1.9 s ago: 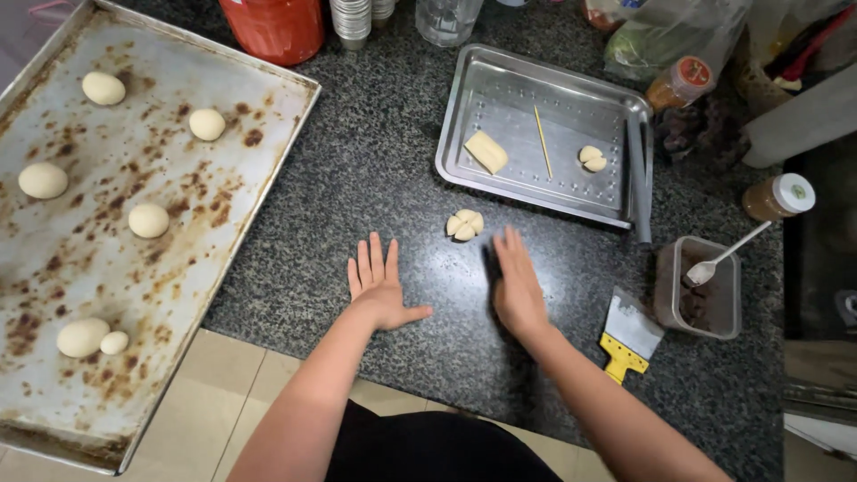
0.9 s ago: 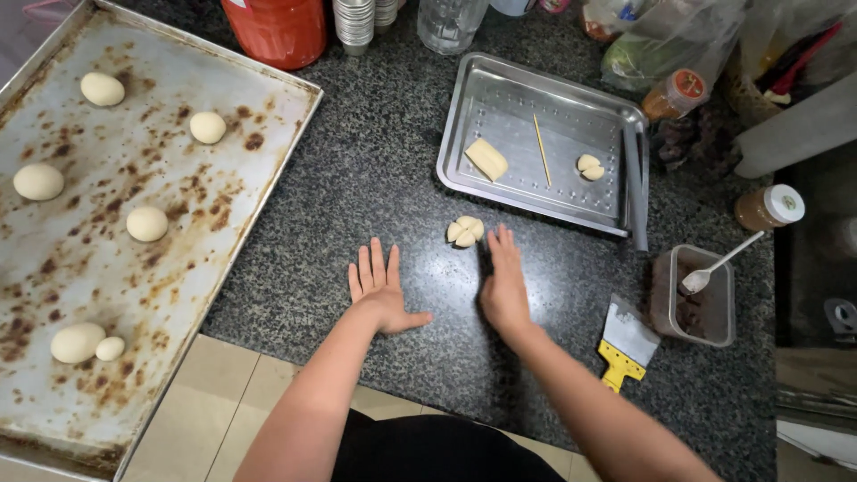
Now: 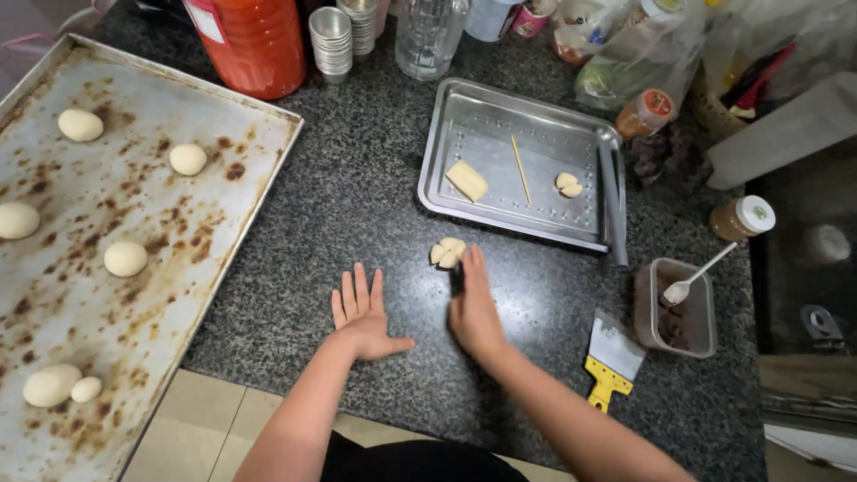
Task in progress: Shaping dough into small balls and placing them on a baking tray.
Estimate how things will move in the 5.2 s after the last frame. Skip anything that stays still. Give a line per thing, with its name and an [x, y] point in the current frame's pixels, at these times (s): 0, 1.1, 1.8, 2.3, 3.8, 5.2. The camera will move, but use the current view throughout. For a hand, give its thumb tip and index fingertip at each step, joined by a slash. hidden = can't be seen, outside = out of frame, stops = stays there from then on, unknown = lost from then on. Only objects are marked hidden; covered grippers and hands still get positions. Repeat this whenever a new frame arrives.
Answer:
small dough piece: hidden [464, 340] [202, 251] [155, 263] [154, 271] [154, 271]
small dough piece: [447, 260] [447, 260] [447, 260] [447, 260] [447, 260] [416, 322]
left hand: [412, 347]/[372, 271] [462, 354]/[466, 333] [213, 264]/[210, 246] [155, 278]/[156, 254] [361, 288]/[368, 269] [424, 328]/[421, 313]
right hand: [459, 297]/[461, 255] [509, 313]/[535, 285] [506, 313]/[529, 285] [502, 315]/[525, 285] [478, 268]/[485, 240] [498, 360]/[496, 319]

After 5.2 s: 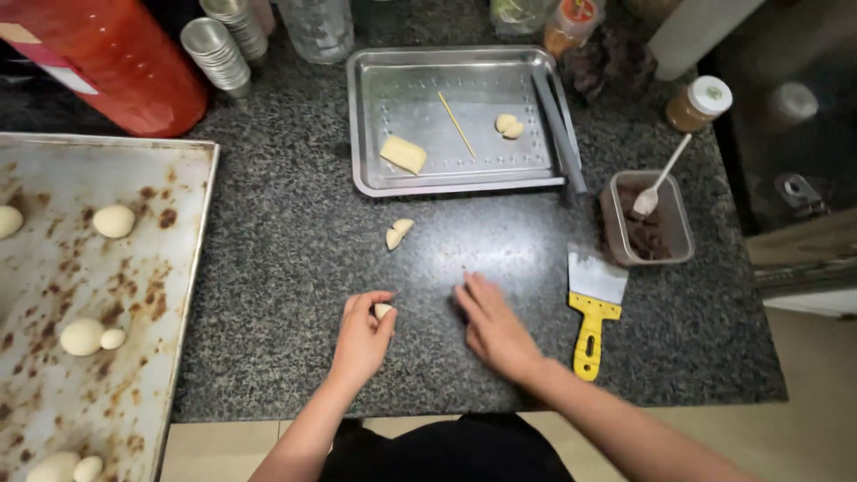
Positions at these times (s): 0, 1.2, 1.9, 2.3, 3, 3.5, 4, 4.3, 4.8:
small dough piece: hidden hidden hidden hidden hidden hidden [463, 320] [466, 321] [165, 214]
left hand: [392, 314]/[386, 299] [392, 308]/[395, 286] [399, 314]/[392, 281] [401, 315]/[393, 281] [398, 315]/[379, 269] [395, 306]/[370, 265] [449, 332]/[465, 301] [458, 330]/[469, 312] [181, 224]/[160, 204]
right hand: [473, 324]/[458, 286] [469, 280]/[445, 247] [482, 292]/[454, 278] [478, 321]/[447, 301] [446, 282]/[426, 254] [426, 302]/[427, 259] [502, 273]/[505, 242] [498, 273]/[499, 248] [463, 267]/[482, 242]

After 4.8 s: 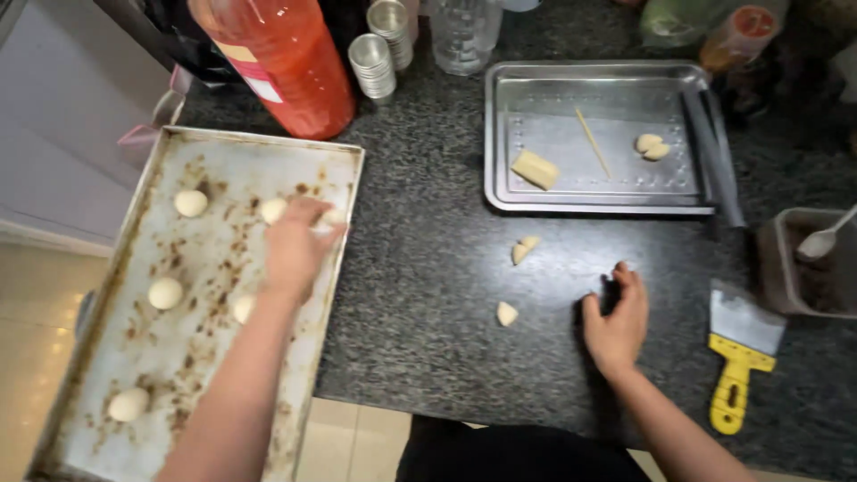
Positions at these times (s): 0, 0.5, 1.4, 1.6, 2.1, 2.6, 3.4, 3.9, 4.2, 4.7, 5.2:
small dough piece: [332, 217] [299, 213] stops
small dough piece: [506, 313] [506, 313] [506, 313] [506, 313] [524, 325] hidden hidden hidden hidden hidden hidden
left hand: [345, 227]/[330, 208] [300, 228]/[300, 206] [305, 219]/[300, 205] [355, 224]/[343, 206] [526, 332]/[526, 320] [513, 343]/[499, 303] [476, 344]/[413, 282] [474, 344]/[415, 284] [475, 341]/[414, 283] [471, 332]/[413, 281] [468, 328]/[413, 283]
right hand: [594, 294]/[618, 271] [586, 290]/[606, 269] [589, 288]/[605, 269] [589, 290]/[605, 271] [602, 299]/[613, 279] [547, 309]/[539, 282] [599, 307]/[578, 271] [596, 296]/[571, 260] [581, 341]/[545, 320] [581, 330]/[547, 308] [578, 304]/[548, 284]

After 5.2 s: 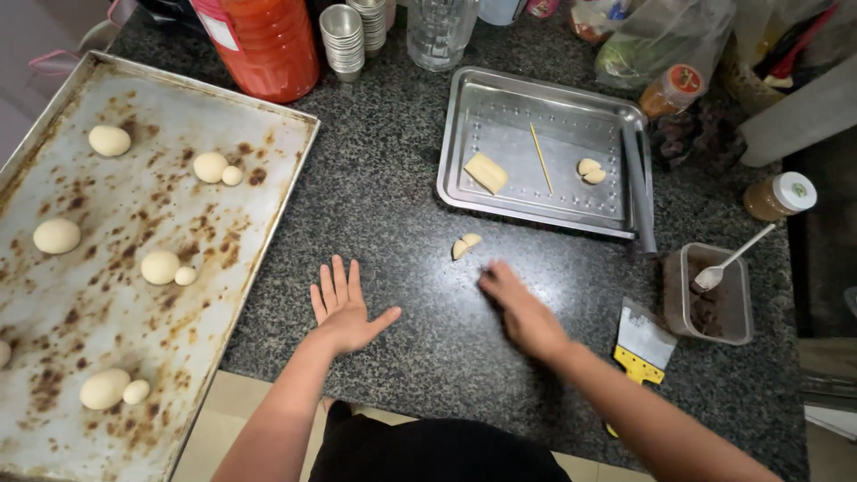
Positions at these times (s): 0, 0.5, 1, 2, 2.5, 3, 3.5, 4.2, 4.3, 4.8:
small dough piece: hidden hidden hidden hidden [479, 321] [479, 321] [324, 274] outside outside outside
left hand: [399, 314]/[350, 262] [399, 312]/[350, 262] [399, 312]/[352, 261] [399, 312]/[351, 262] [398, 309]/[350, 261] [479, 338]/[479, 308] [331, 289]/[323, 272] outside outside outside
right hand: [506, 301]/[481, 278] [498, 303]/[474, 277] [507, 292]/[486, 259] [498, 298]/[481, 259] [490, 333]/[524, 277] [537, 305]/[551, 282] [512, 308]/[518, 289] [333, 289]/[328, 274] [340, 299]/[335, 285] [393, 300]/[391, 286]

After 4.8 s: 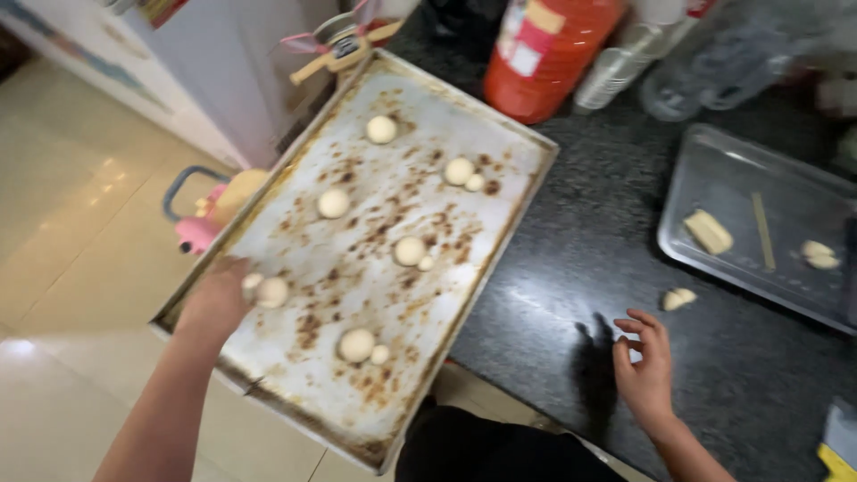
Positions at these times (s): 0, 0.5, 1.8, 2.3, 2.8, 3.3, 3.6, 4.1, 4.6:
left hand: [245, 292]/[251, 261] [592, 347]/[604, 318] [642, 393]/[611, 299] [636, 392]/[604, 300] [637, 395]/[602, 300] [646, 367]/[600, 299] [644, 359]/[600, 297] stops
right hand: [619, 339]/[618, 326] [706, 328]/[713, 297] [698, 394]/[692, 357] [696, 386]/[683, 347] [693, 398]/[676, 362] [703, 379]/[698, 336] [716, 350]/[714, 307] [711, 338]/[712, 294] [705, 342]/[704, 303]

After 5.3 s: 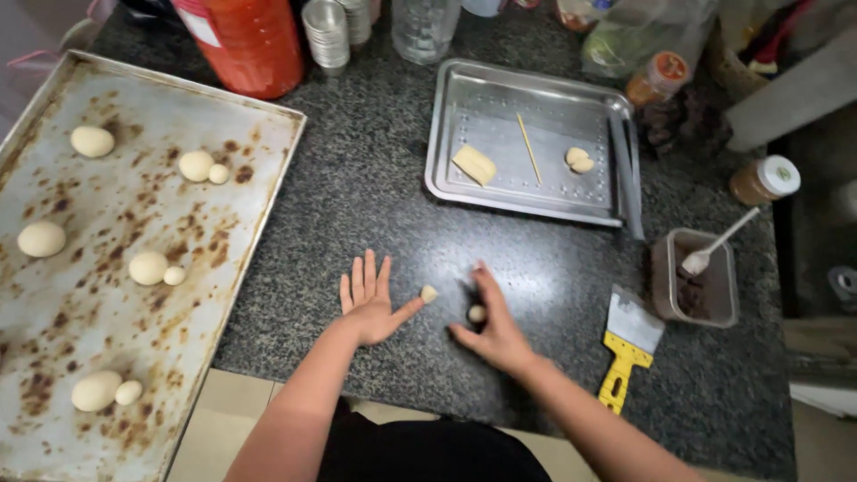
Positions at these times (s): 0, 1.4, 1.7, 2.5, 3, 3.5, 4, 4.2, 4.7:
small dough piece: [477, 313] [72, 255] outside [13, 229] [7, 227] outside stops
left hand: [422, 304]/[383, 258] [80, 263]/[67, 243] [11, 259]/outside [18, 242]/[37, 220] [51, 237]/[12, 190] [347, 319]/[318, 243] [353, 326]/[316, 250] [340, 265]/[305, 219] [271, 236]/[269, 230]
right hand: [460, 321]/[471, 273] [496, 303]/[509, 282] [477, 309]/[491, 292] [463, 320]/[480, 301] [468, 295]/[472, 284] [438, 319]/[415, 284] [454, 309]/[430, 273] [466, 277]/[454, 239] [493, 297]/[488, 256]

